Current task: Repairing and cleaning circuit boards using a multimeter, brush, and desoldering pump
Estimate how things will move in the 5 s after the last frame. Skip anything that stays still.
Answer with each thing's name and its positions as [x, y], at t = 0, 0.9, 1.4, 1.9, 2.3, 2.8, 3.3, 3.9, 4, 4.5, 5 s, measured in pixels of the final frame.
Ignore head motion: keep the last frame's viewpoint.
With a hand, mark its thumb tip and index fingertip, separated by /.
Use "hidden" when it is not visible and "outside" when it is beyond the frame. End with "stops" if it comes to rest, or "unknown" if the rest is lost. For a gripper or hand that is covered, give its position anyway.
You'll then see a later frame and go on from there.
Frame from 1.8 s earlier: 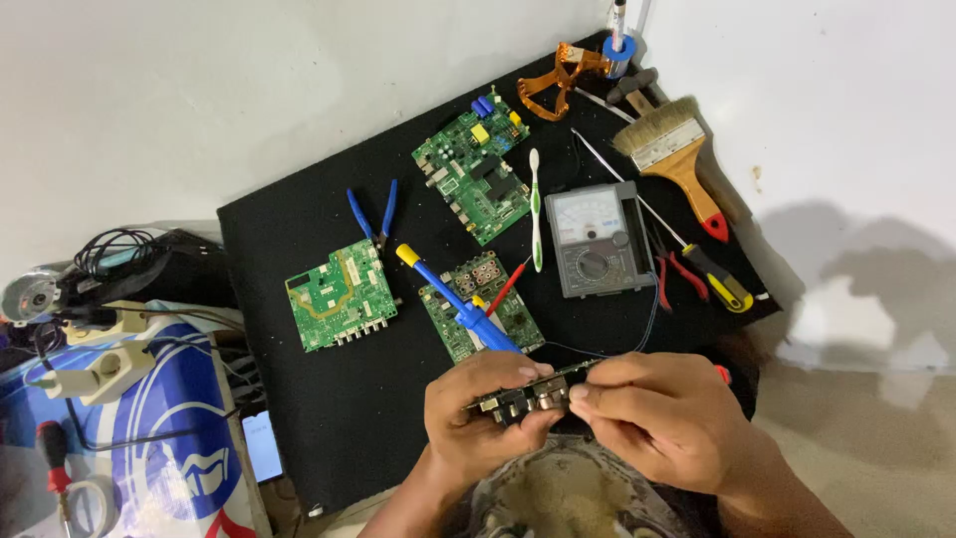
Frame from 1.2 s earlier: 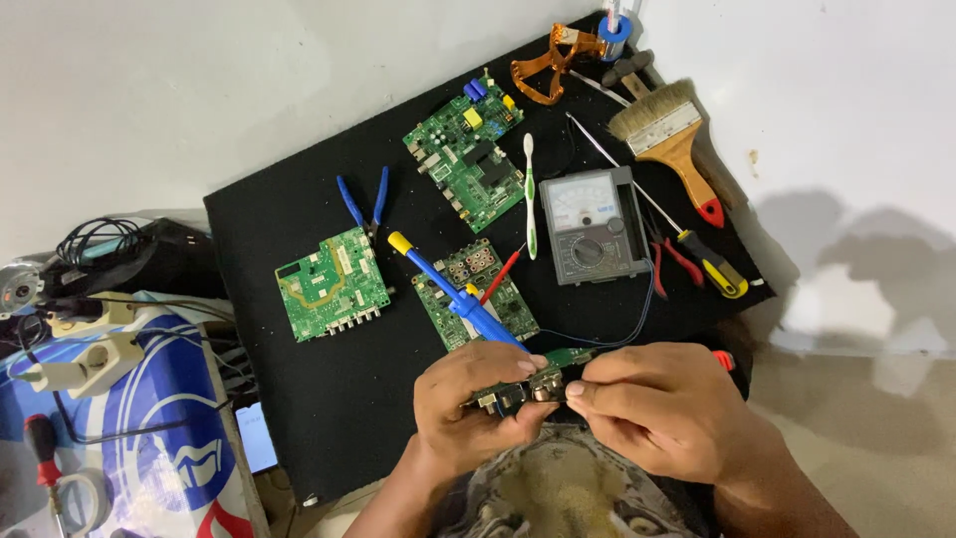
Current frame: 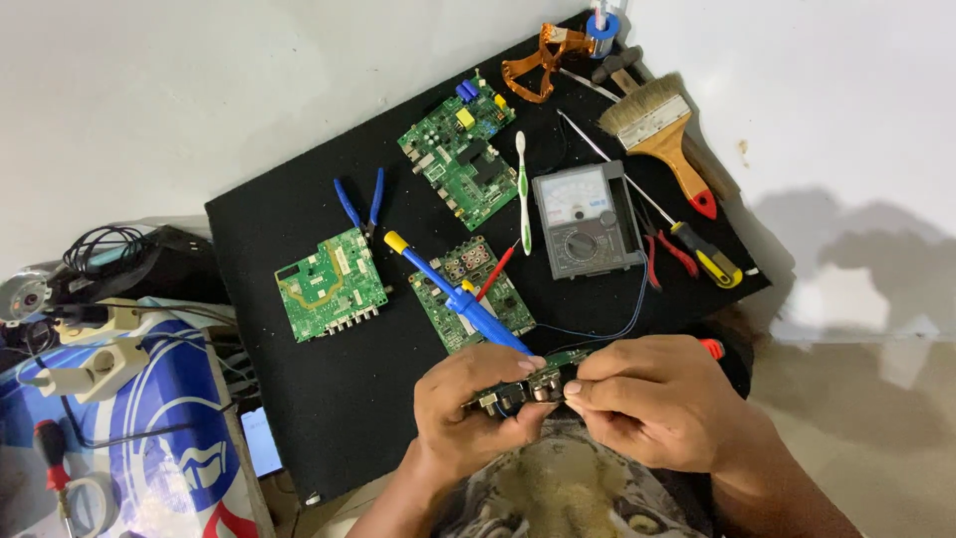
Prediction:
left hand: [547, 405]/[529, 372] [547, 396]/[527, 370] stops
right hand: [570, 402]/[576, 395] [575, 379]/[571, 371] [570, 380]/[573, 378] [564, 381]/[577, 386] [569, 381]/[585, 388] [568, 378]/[575, 378] [568, 385]/[580, 393] [567, 382]/[581, 379] [569, 389]/[585, 387] [571, 376]/[583, 375] [569, 381]/[582, 378]

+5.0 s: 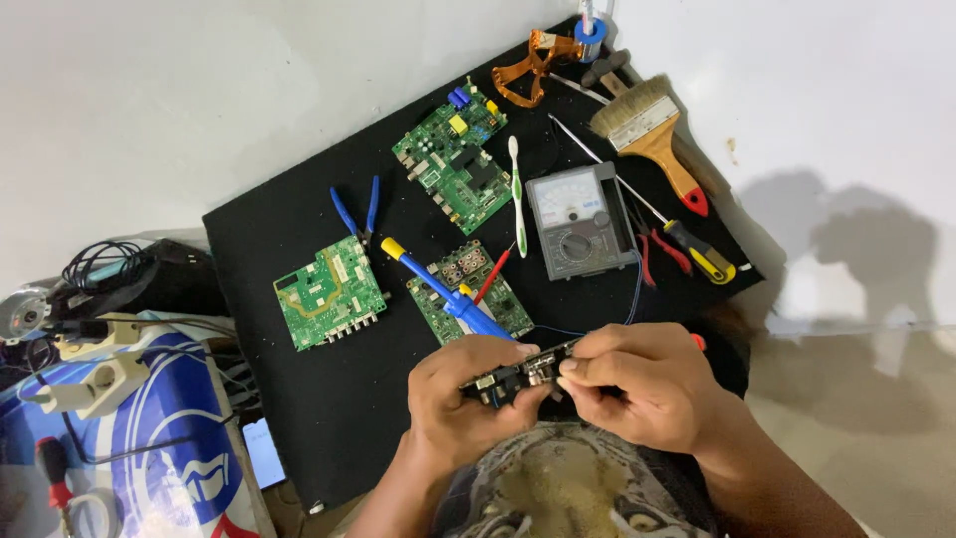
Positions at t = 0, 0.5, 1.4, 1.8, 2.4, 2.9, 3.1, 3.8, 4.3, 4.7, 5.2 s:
left hand: [544, 388]/[526, 353] [539, 389]/[520, 357] [538, 394]/[523, 361] [541, 384]/[529, 363] [546, 382]/[530, 356] [543, 385]/[528, 356] [541, 383]/[524, 351] [532, 401]/[502, 371] [534, 404]/[504, 374] [536, 397]/[505, 370] [536, 394]/[511, 366]
right hand: [566, 379]/[578, 375] [561, 383]/[570, 381] [564, 385]/[570, 385] [560, 377]/[579, 391] [563, 369]/[577, 380] [562, 368]/[573, 376] [560, 359]/[569, 360] [562, 390]/[566, 380] [558, 384]/[565, 382] [561, 386]/[569, 380] [561, 392]/[568, 380]

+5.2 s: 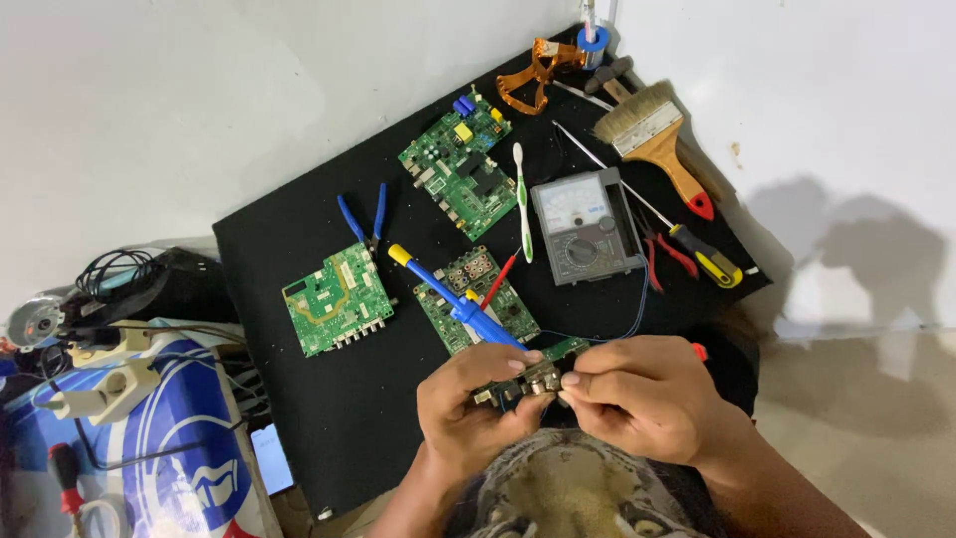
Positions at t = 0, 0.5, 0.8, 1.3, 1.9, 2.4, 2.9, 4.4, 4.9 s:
green circuit board with metal jacks and gray heatsink: [533, 374] [532, 366] [531, 362] [533, 360] [531, 364] [528, 360] [521, 332] [560, 338] [557, 337]
red utility knife: [698, 351] hidden hidden hidden [695, 360] [699, 356] [564, 364] [689, 361] [684, 365]
left hand: [544, 399]/[519, 371] [540, 396]/[511, 367] [533, 396]/[491, 375] [536, 402]/[493, 381] [538, 398]/[492, 378] [534, 395]/[499, 371] [509, 369]/[468, 349] [526, 392]/[503, 364] [524, 390]/[497, 367]
right hand: [570, 396]/[576, 384] [567, 386]/[577, 379] [559, 387]/[565, 376] [560, 388]/[564, 375] [557, 389]/[565, 384] [561, 378]/[565, 368] [567, 375]/[579, 368] [556, 384]/[561, 378] [555, 387]/[562, 379]

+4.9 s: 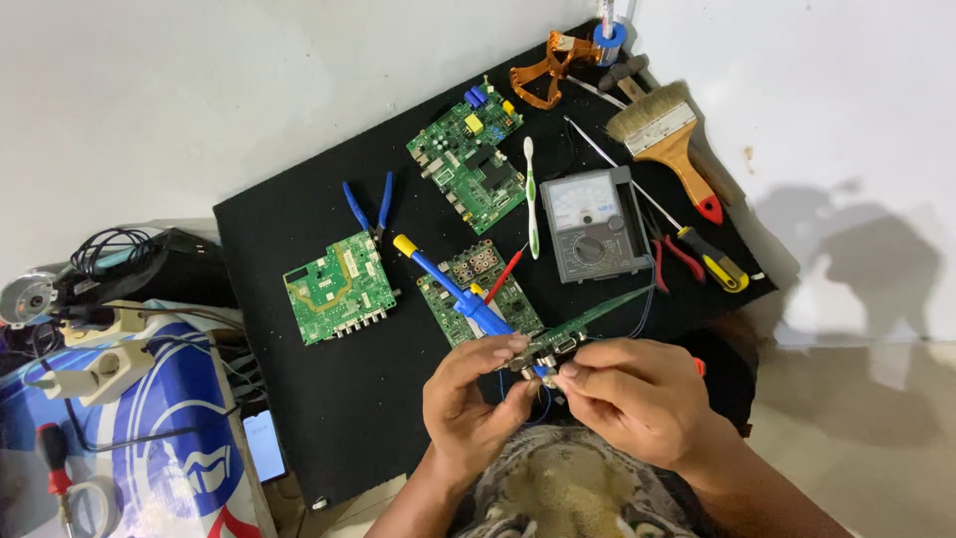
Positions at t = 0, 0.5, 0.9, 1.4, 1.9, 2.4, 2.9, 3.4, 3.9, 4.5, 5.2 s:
green circuit board with metal jacks and gray heatsink: [568, 333] [567, 332] [564, 327] [542, 306] [521, 311] [502, 327] [477, 319] [494, 372] [503, 369] [498, 374] [490, 378]
red utility knife: [698, 366] [704, 361] [702, 361] [560, 371] [600, 376] [611, 381] [599, 380] [623, 385] [621, 377] [612, 378] [671, 360]
left hand: [531, 385]/[505, 361] [532, 387]/[513, 357] [534, 378]/[516, 354] [507, 367]/[465, 346] [503, 380]/[475, 343] [503, 378]/[462, 324] [516, 381]/[484, 336] [527, 396]/[485, 362] [528, 389]/[493, 360] [520, 389]/[489, 361] [521, 402]/[481, 368]
right hand: [564, 383]/[571, 375] [566, 383]/[571, 376] [562, 380]/[570, 374] [565, 377]/[576, 373] [558, 383]/[554, 373] [571, 391]/[560, 381] [573, 396]/[571, 381] [581, 397]/[574, 389] [575, 384]/[566, 378] [565, 393]/[561, 386] [561, 403]/[564, 399]

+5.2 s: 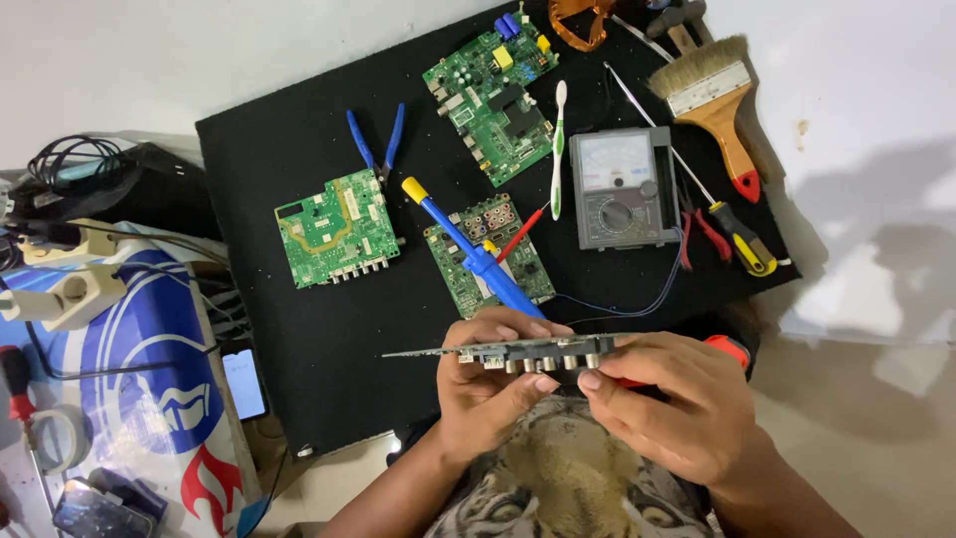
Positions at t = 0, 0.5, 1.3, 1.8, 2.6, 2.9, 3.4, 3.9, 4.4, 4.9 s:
green circuit board with metal jacks and gray heatsink: [515, 351] [497, 320] [495, 332] [506, 347] [518, 342] [515, 335] [520, 332] [524, 324] [527, 323] [532, 322]
red utility knife: [723, 351] [715, 346] [570, 369] [737, 371] [731, 364] [735, 355] [732, 354] [738, 357] [746, 353] [748, 351]
left hand: [548, 380]/[507, 339] [538, 362]/[504, 329] [534, 370]/[499, 326] [541, 378]/[500, 341] [547, 369]/[509, 336] [547, 367]/[508, 340] [550, 364]/[513, 331] [550, 364]/[522, 319] stops
right hand: [589, 383]/[594, 380] [580, 366]/[576, 361] [582, 377]/[597, 359] [575, 377]/[584, 372] [571, 363]/[583, 366] [575, 355]/[593, 359] [577, 366]/[590, 363] [583, 363]/[596, 360] [591, 358]/[605, 356] [591, 360]/[605, 354]

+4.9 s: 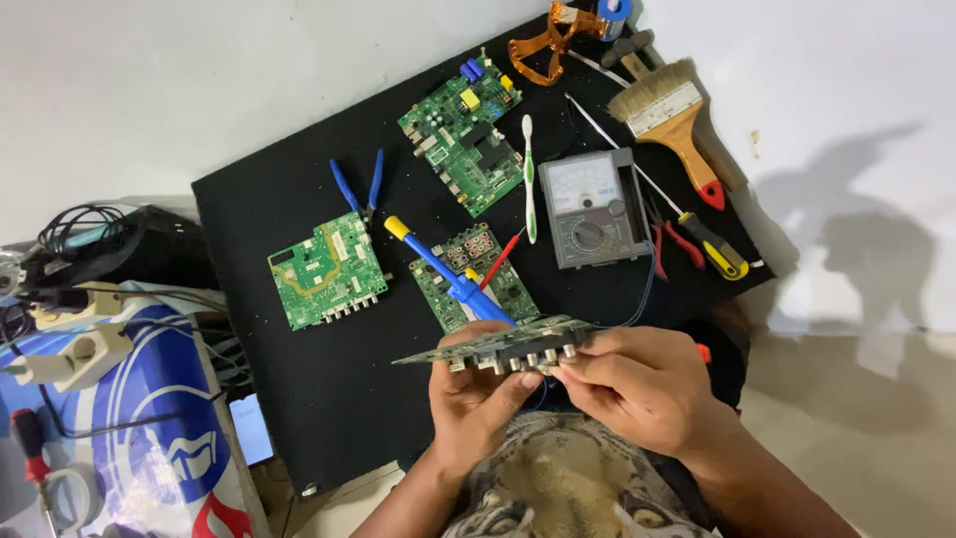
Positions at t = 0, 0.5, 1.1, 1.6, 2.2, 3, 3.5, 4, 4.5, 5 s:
green circuit board with metal jacks and gray heatsink: [505, 342] [486, 365] [471, 368] [453, 331] [354, 301] hidden hidden [418, 268] [482, 291] [453, 347]
red utility knife: [702, 353] [700, 361] [697, 371] [687, 365] [685, 251] [674, 257] stops
white and green toothbrush: [529, 178] [529, 178] [529, 178] [529, 178] [529, 178] [529, 178] [513, 151] [610, 285] [627, 466] [741, 512]
left hand: [530, 377]/[501, 342] [522, 386]/[480, 353] [515, 392]/[470, 356] [508, 371]/[468, 330] [412, 342]/[376, 326] unknown
right hand: [561, 374]/[573, 367] [554, 379]/[570, 372] [551, 385]/[561, 377] [546, 379]/[560, 368] [692, 205]/[700, 188] [513, 205]/[533, 191] [544, 180]/[557, 160] [626, 314]/[597, 283] [636, 398]/[629, 381] [679, 400]/[675, 383]

